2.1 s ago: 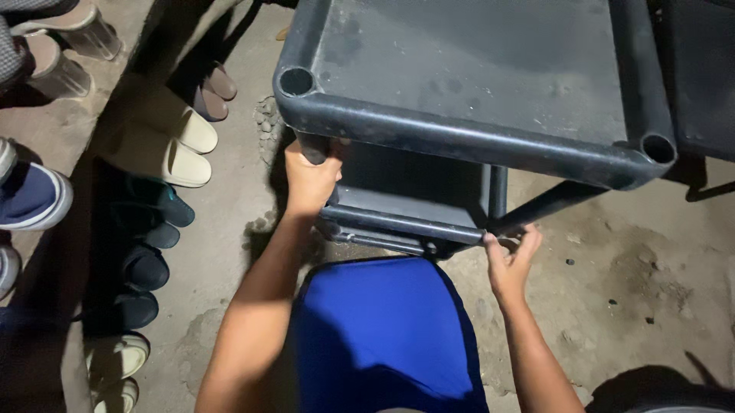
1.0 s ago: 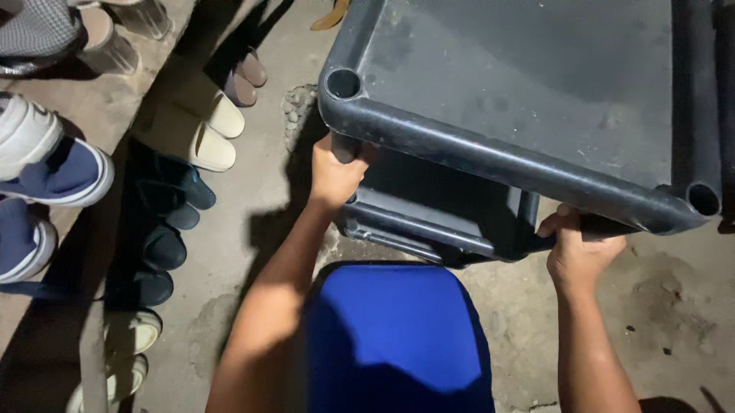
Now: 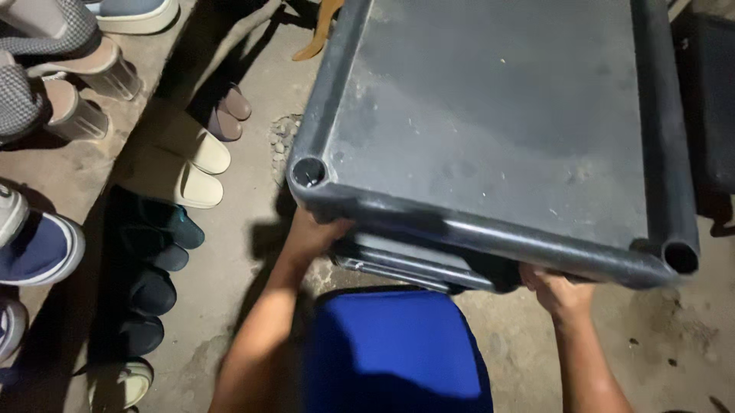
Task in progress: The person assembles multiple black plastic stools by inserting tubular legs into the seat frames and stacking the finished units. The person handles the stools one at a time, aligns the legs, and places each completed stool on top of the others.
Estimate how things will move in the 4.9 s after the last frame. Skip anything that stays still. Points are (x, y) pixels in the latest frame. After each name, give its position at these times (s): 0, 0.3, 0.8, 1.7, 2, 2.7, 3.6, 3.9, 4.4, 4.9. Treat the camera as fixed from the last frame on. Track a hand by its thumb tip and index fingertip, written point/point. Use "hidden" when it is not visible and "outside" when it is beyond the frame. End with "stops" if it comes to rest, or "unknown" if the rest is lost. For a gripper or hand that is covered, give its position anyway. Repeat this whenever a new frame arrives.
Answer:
black plastic stool with open corner sockets: (496, 92) (491, 86) (514, 40) (504, 24) (504, 27) (469, 7) stops
left hand: (351, 220)/(346, 200) (346, 217)/(341, 208) (313, 178)/(281, 115) (457, 92)/(448, 36) (462, 96)/(441, 42) (482, 94)/outside outside outside outside outside
right hand: (533, 267)/(536, 265) (541, 256)/(542, 261) (558, 234)/(564, 223) (567, 177)/(581, 143) (560, 175)/(568, 141) (646, 182)/(660, 135) outside outside outside outside

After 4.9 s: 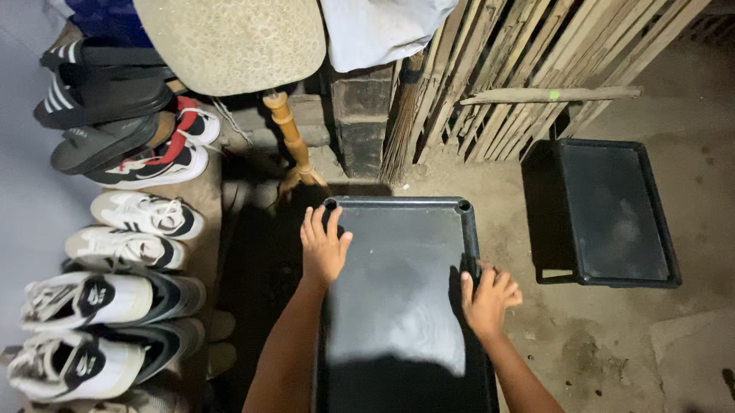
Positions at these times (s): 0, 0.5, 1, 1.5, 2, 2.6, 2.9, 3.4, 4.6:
black plastic stool with whitish stain: (618, 211) (618, 211) (618, 211) (618, 211) (618, 211) (618, 211) (618, 211) (618, 211) (643, 187)
left hand: (351, 234)/(337, 208) (364, 212)/(349, 176) (369, 205)/(349, 169) (359, 232)/(347, 201) outside outside outside/(509, 401) outside (631, 223)/(595, 226)
right hand: (465, 275)/(480, 263) (443, 201)/(469, 187) (435, 199)/(468, 185) (453, 273)/(477, 251) outside outside outside outside (695, 253)/(722, 247)

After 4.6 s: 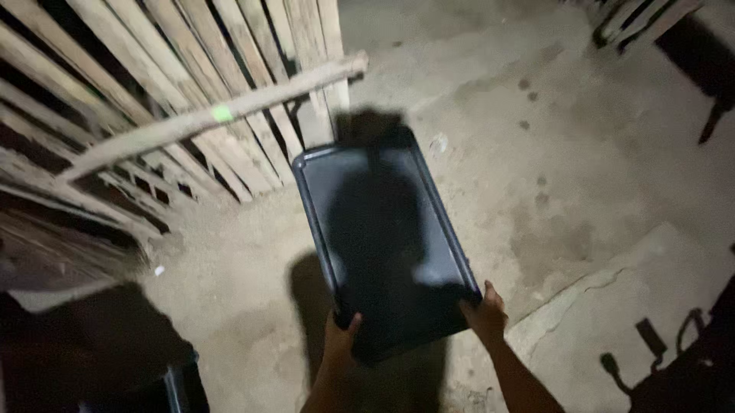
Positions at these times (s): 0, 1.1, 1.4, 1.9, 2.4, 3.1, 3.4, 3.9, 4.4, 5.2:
black plastic stool with whitish stain: (385, 235) (375, 287) (359, 351) outside outside hidden hidden hidden outside hidden
left hand: (362, 314)/(341, 304) (302, 390)/(280, 376) outside outside unknown
right hand: (459, 301)/(487, 282) (480, 372)/(486, 371) outside outside outside outside outside outside outside unknown

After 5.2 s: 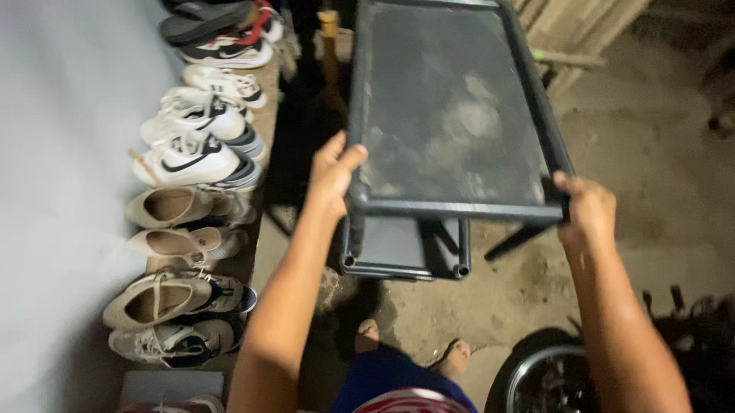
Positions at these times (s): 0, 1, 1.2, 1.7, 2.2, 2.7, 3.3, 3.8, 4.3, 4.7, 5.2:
black plastic stool with whitish stain: (448, 98) (453, 72) (450, 72) (452, 78) (456, 86) (466, 104) (480, 78) (473, 75) (467, 69) (457, 88) (445, 118)
left hand: (365, 149)/(367, 133) (351, 92)/(354, 91) (351, 87)/(353, 87) (357, 93)/(361, 88) (361, 109)/(365, 105) (375, 138)/(377, 120) (376, 92)/(376, 87) (378, 89)/(378, 86) (378, 93)/(382, 86) (365, 107)/(367, 102) (356, 148)/(360, 135)
right hand: (561, 172)/(560, 179) (550, 136)/(547, 139) (545, 137)/(543, 141) (538, 151)/(535, 154) (545, 149)/(542, 152) (545, 175)/(545, 176) (574, 136)/(572, 140) (561, 134)/(559, 136) (552, 133)/(552, 137) (539, 147)/(539, 149) (519, 195)/(520, 195)

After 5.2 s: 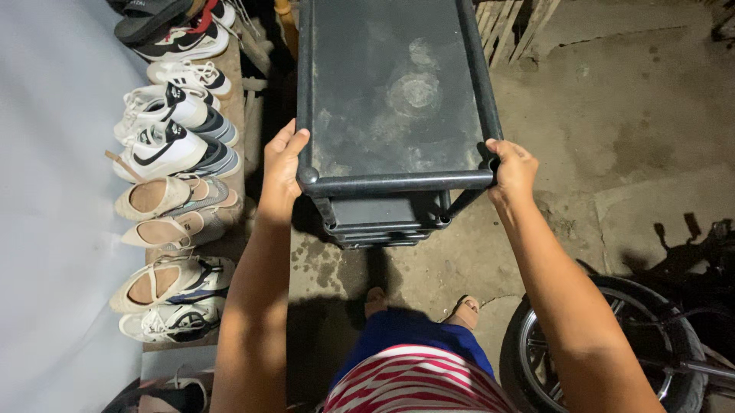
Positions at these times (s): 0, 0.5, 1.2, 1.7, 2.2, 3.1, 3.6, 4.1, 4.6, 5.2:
black plastic stool with whitish stain: (393, 78) (392, 87) (396, 93) (395, 93) (395, 79) (385, 82) (373, 77) (372, 61) (369, 59) (351, 82)
left hand: (305, 132)/(309, 116) (306, 140)/(303, 122) (312, 144)/(309, 129) (315, 145)/(306, 129) (316, 146)/(305, 132) (329, 140)/(309, 114) (331, 135)/(316, 111) (320, 127)/(316, 99) (324, 126)/(309, 93) (333, 145)/(310, 101)
right hand: (491, 143)/(493, 143) (486, 154)/(486, 156) (486, 159)/(487, 159) (482, 148)/(491, 164) (481, 151)/(498, 171) (469, 134)/(490, 113) (425, 122)/(441, 97) (415, 121)/(427, 112) (414, 123)/(428, 118) (413, 141)/(419, 134)

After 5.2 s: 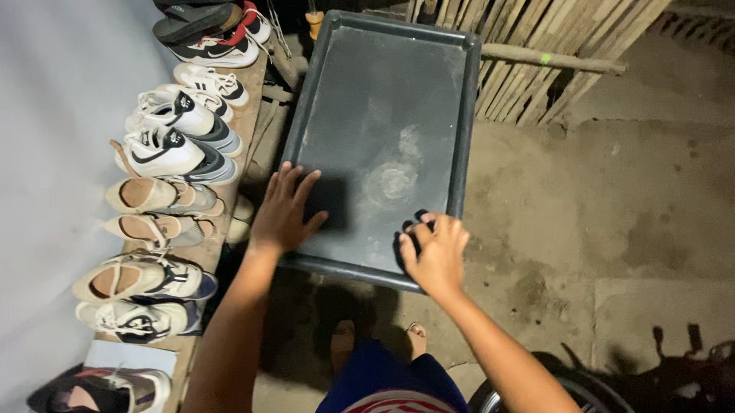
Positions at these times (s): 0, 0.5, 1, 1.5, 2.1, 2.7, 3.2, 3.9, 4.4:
left hand: (326, 215)/(314, 170) (324, 215)/(310, 168) (328, 123)/(321, 75) (333, 71)/(325, 25) (341, 78)/(329, 28) (337, 67)/(325, 22) (340, 85)/(327, 43) (325, 137)/(319, 105) (320, 203)/(307, 178)
right hand: (402, 239)/(411, 232) (397, 247)/(402, 237) (391, 238)/(394, 224) (410, 108)/(416, 103) (421, 86)/(443, 76) (441, 76)/(466, 64) (429, 77)/(450, 63) (404, 239)/(421, 224) (408, 235)/(413, 222)

